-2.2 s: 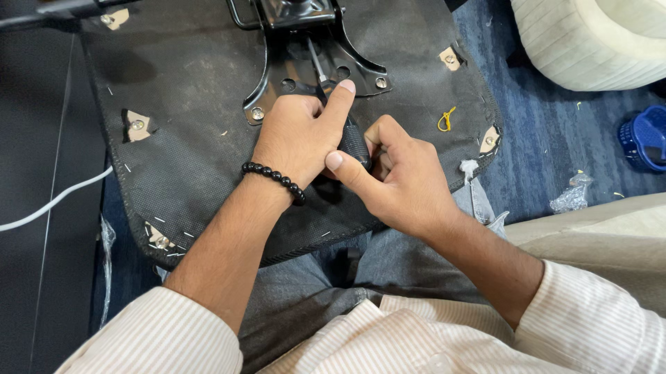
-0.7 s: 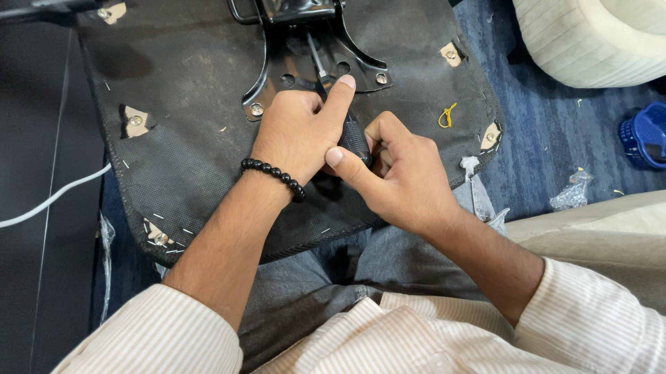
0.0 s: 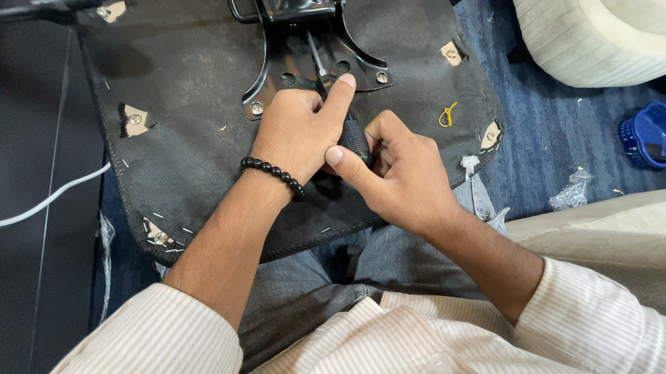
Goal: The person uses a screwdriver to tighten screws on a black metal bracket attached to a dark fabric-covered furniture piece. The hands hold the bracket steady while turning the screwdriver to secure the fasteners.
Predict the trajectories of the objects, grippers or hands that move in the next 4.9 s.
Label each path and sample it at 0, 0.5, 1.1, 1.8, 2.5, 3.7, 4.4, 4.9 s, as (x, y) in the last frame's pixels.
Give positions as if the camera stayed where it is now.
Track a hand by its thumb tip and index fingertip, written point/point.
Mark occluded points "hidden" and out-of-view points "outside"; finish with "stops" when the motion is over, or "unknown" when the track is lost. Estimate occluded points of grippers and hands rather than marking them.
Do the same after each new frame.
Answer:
right hand: (332, 159)/(373, 159) (333, 159)/(372, 161) (365, 126)/(358, 166) (331, 171)/(374, 172) (345, 153)/(365, 169) (333, 160)/(369, 156) stops

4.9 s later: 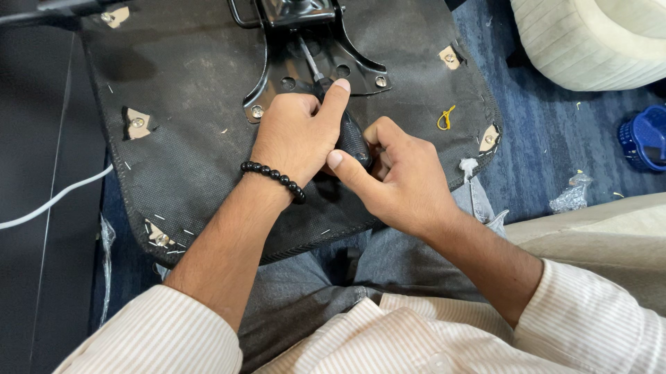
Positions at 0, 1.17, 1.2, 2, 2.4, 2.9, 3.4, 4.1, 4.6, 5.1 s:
left hand: (342, 82)/(331, 140) (342, 81)/(334, 139) (341, 81)/(335, 138) (342, 82)/(333, 140) (344, 83)/(330, 140) (343, 85)/(332, 142) (346, 78)/(342, 135) stops
right hand: (336, 160)/(369, 161) (341, 154)/(371, 162) (341, 152)/(371, 161) (337, 157)/(371, 162) (338, 158)/(371, 163) (339, 160)/(372, 164) (359, 134)/(365, 169) (349, 144)/(370, 167) stops

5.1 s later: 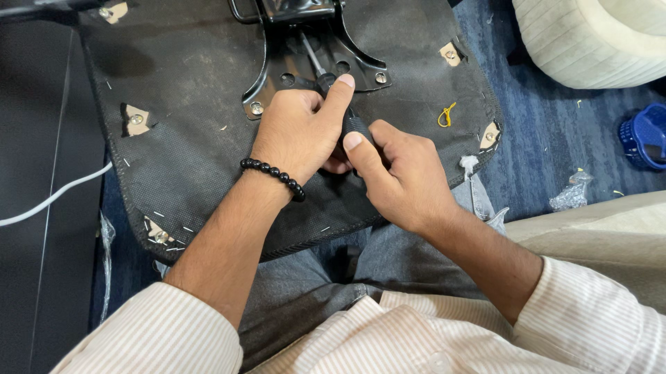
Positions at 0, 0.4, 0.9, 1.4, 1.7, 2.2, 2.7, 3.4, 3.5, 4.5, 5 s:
right hand: (351, 140)/(366, 162) (349, 141)/(369, 162) (351, 143)/(373, 164) (356, 138)/(363, 168) (352, 140)/(356, 160) (350, 141)/(370, 161) (350, 142)/(372, 162) (350, 142)/(369, 164) (349, 142)/(370, 163) (348, 145)/(372, 163) (330, 159)/(364, 140)

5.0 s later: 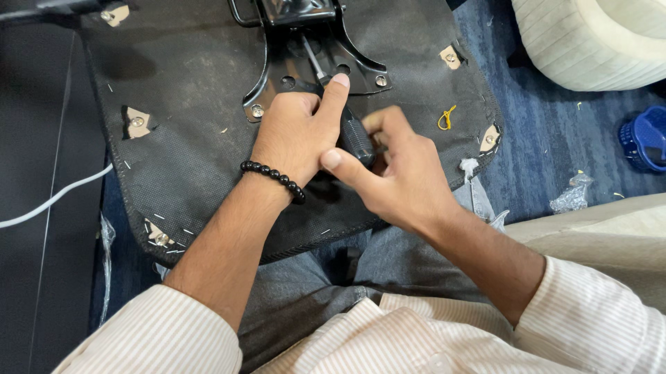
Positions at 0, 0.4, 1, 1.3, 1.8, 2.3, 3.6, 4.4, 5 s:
left hand: (344, 74)/(330, 135) (343, 74)/(340, 132) (344, 76)/(341, 135) (344, 75)/(341, 135) (345, 75)/(342, 135) (345, 77)/(341, 135) (344, 78)/(346, 134) (344, 78)/(343, 135) (344, 76)/(342, 131)
right hand: (330, 160)/(364, 141) (353, 135)/(364, 151) (346, 141)/(372, 162) (345, 140)/(371, 158) (346, 138)/(372, 162) (342, 141)/(374, 162) (351, 136)/(366, 152) (367, 121)/(375, 153) (355, 130)/(361, 166)

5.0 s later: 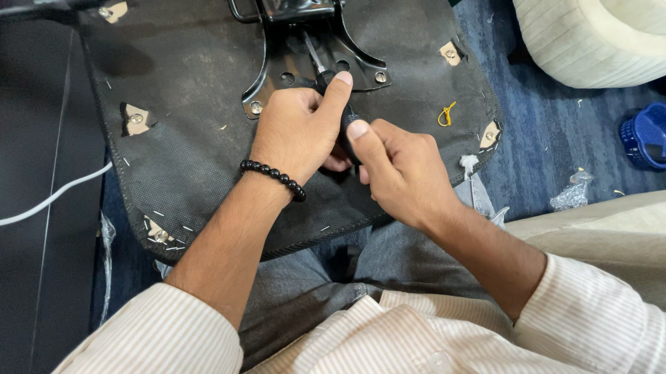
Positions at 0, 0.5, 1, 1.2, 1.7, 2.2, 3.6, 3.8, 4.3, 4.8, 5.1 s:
left hand: (343, 76)/(341, 130) (342, 74)/(343, 129) (343, 81)/(331, 138) (341, 81)/(336, 134) (344, 77)/(327, 135) (343, 75)/(341, 133) (345, 77)/(335, 135) (343, 77)/(340, 135) (344, 80)/(334, 133) (341, 80)/(328, 139) (341, 79)/(329, 138)
right hand: (354, 129)/(360, 165) (351, 135)/(366, 147) (330, 158)/(370, 153) (335, 151)/(364, 148) (330, 157)/(369, 162) (356, 131)/(361, 166) (331, 152)/(369, 153) (347, 135)/(361, 161) (332, 158)/(363, 150) (329, 164)/(364, 161) (329, 161)/(361, 148)

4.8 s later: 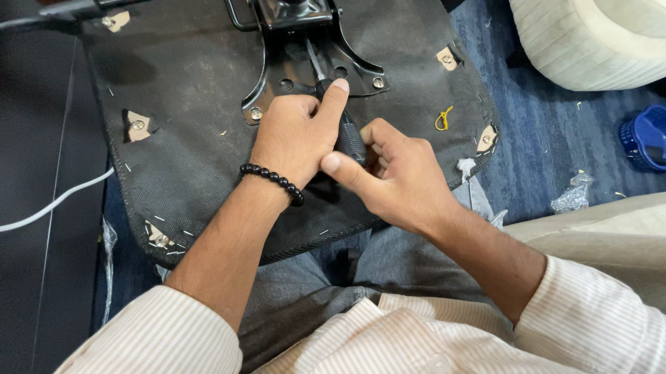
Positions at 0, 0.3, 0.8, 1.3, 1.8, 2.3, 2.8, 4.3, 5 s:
right hand: (329, 166)/(365, 163) (329, 163)/(362, 149) (355, 136)/(358, 170) (337, 156)/(372, 168) (329, 167)/(368, 148) (344, 145)/(364, 166) (336, 152)/(364, 150) (331, 176)/(362, 134) (333, 156)/(363, 156)

